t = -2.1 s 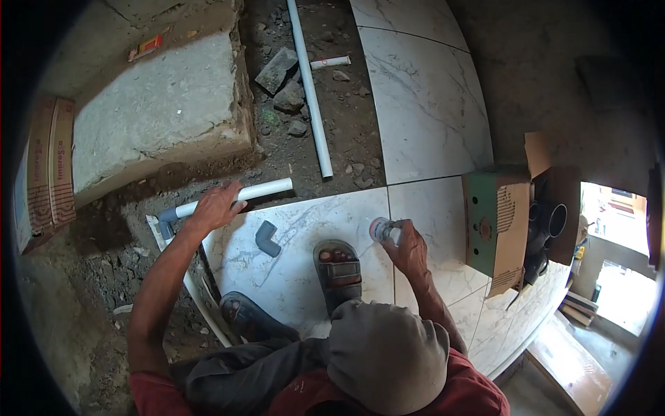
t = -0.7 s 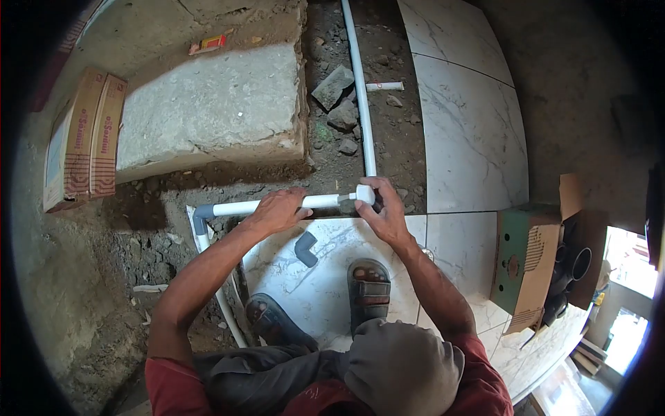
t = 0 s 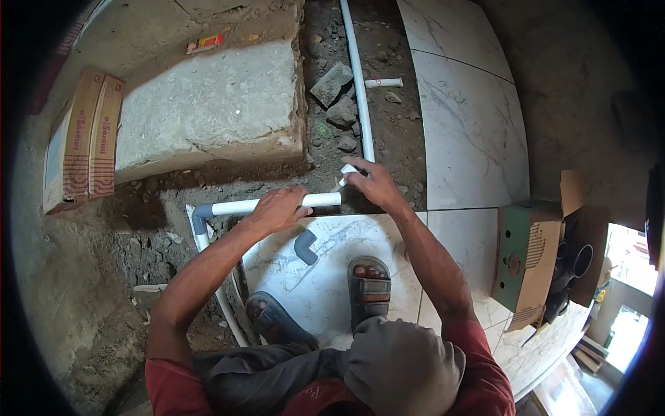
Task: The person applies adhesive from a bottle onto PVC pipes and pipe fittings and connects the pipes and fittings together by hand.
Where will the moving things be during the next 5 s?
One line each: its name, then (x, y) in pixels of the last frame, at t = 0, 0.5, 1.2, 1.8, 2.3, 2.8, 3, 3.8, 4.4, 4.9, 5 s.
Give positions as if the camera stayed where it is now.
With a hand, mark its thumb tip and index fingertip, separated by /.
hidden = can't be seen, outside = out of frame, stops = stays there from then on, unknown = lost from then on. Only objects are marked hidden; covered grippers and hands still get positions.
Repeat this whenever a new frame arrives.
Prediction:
white glue cap with applicator brush: (348, 173) (355, 218) (352, 219) (353, 196) (431, 237) (426, 261) (424, 261) (432, 266) (358, 218) (355, 198) (360, 188)
right hand: (349, 176)/(348, 162) (351, 227)/(360, 209) (348, 226)/(359, 211) (355, 196)/(356, 188) (424, 244)/(436, 231) (423, 269)/(434, 254) (419, 267)/(426, 252) (428, 272)/(437, 255) (353, 227)/(365, 212) (355, 204)/(359, 191) (364, 188)/(363, 178)

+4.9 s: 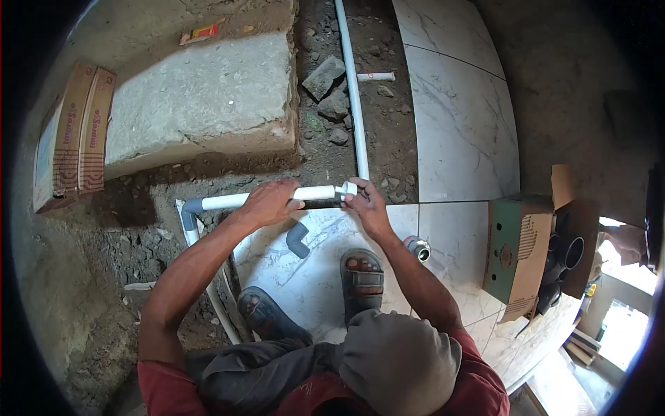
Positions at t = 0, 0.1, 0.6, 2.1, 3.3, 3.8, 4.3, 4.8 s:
white glue cap with applicator brush: (348, 189) (353, 179) (332, 163) (352, 197) (347, 197) (458, 262) (423, 255) (424, 252)
right hand: (348, 196)/(352, 183) (357, 180)/(356, 170) (334, 161)/(331, 156) (352, 202)/(359, 191) (354, 193)/(352, 189) (443, 262)/(456, 251) (420, 261)/(429, 247) (375, 262)/(379, 243)

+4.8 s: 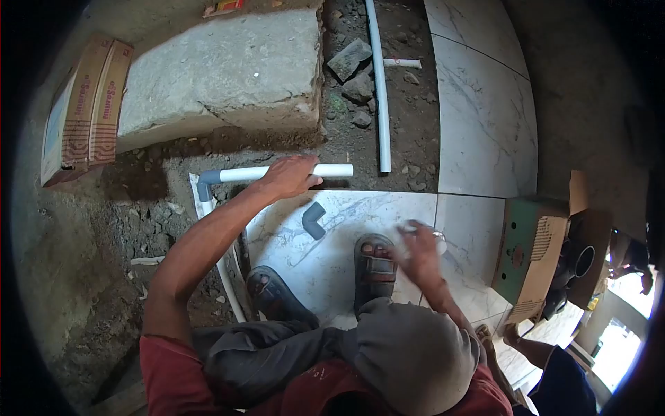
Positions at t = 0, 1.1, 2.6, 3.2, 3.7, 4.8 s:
grey PVC elbow fitting: (312, 220) (402, 212) (395, 183) (393, 177) (397, 178) (411, 178)
right hand: (392, 249)/(398, 229) (393, 247)/(383, 229) (416, 178)/(395, 171) (407, 183)/(396, 167) (401, 190)/(399, 173) (427, 180)/(404, 179)

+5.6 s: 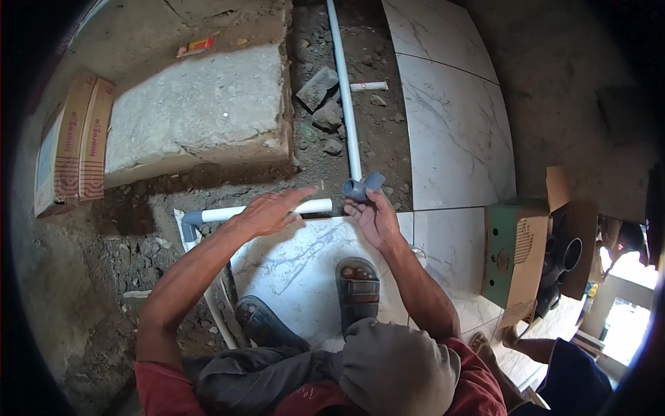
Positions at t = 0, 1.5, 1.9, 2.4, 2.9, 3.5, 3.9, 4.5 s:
grey PVC elbow fitting: (363, 188) (346, 191) (342, 184) (345, 192) (344, 194) (346, 193) (346, 191) (346, 198)
left hand: (299, 217)/(315, 184) (292, 214)/(296, 194) (294, 216)/(293, 198) (293, 215)/(293, 197) (292, 215)/(290, 201) (296, 216)/(291, 203) (297, 214)/(291, 204) (301, 220)/(288, 211)
right hand: (369, 191)/(362, 183) (350, 198)/(348, 186) (344, 190)/(349, 170) (340, 203)/(344, 182) (337, 205)/(341, 188) (334, 203)/(344, 188) (334, 200)/(343, 189) (330, 206)/(339, 194)

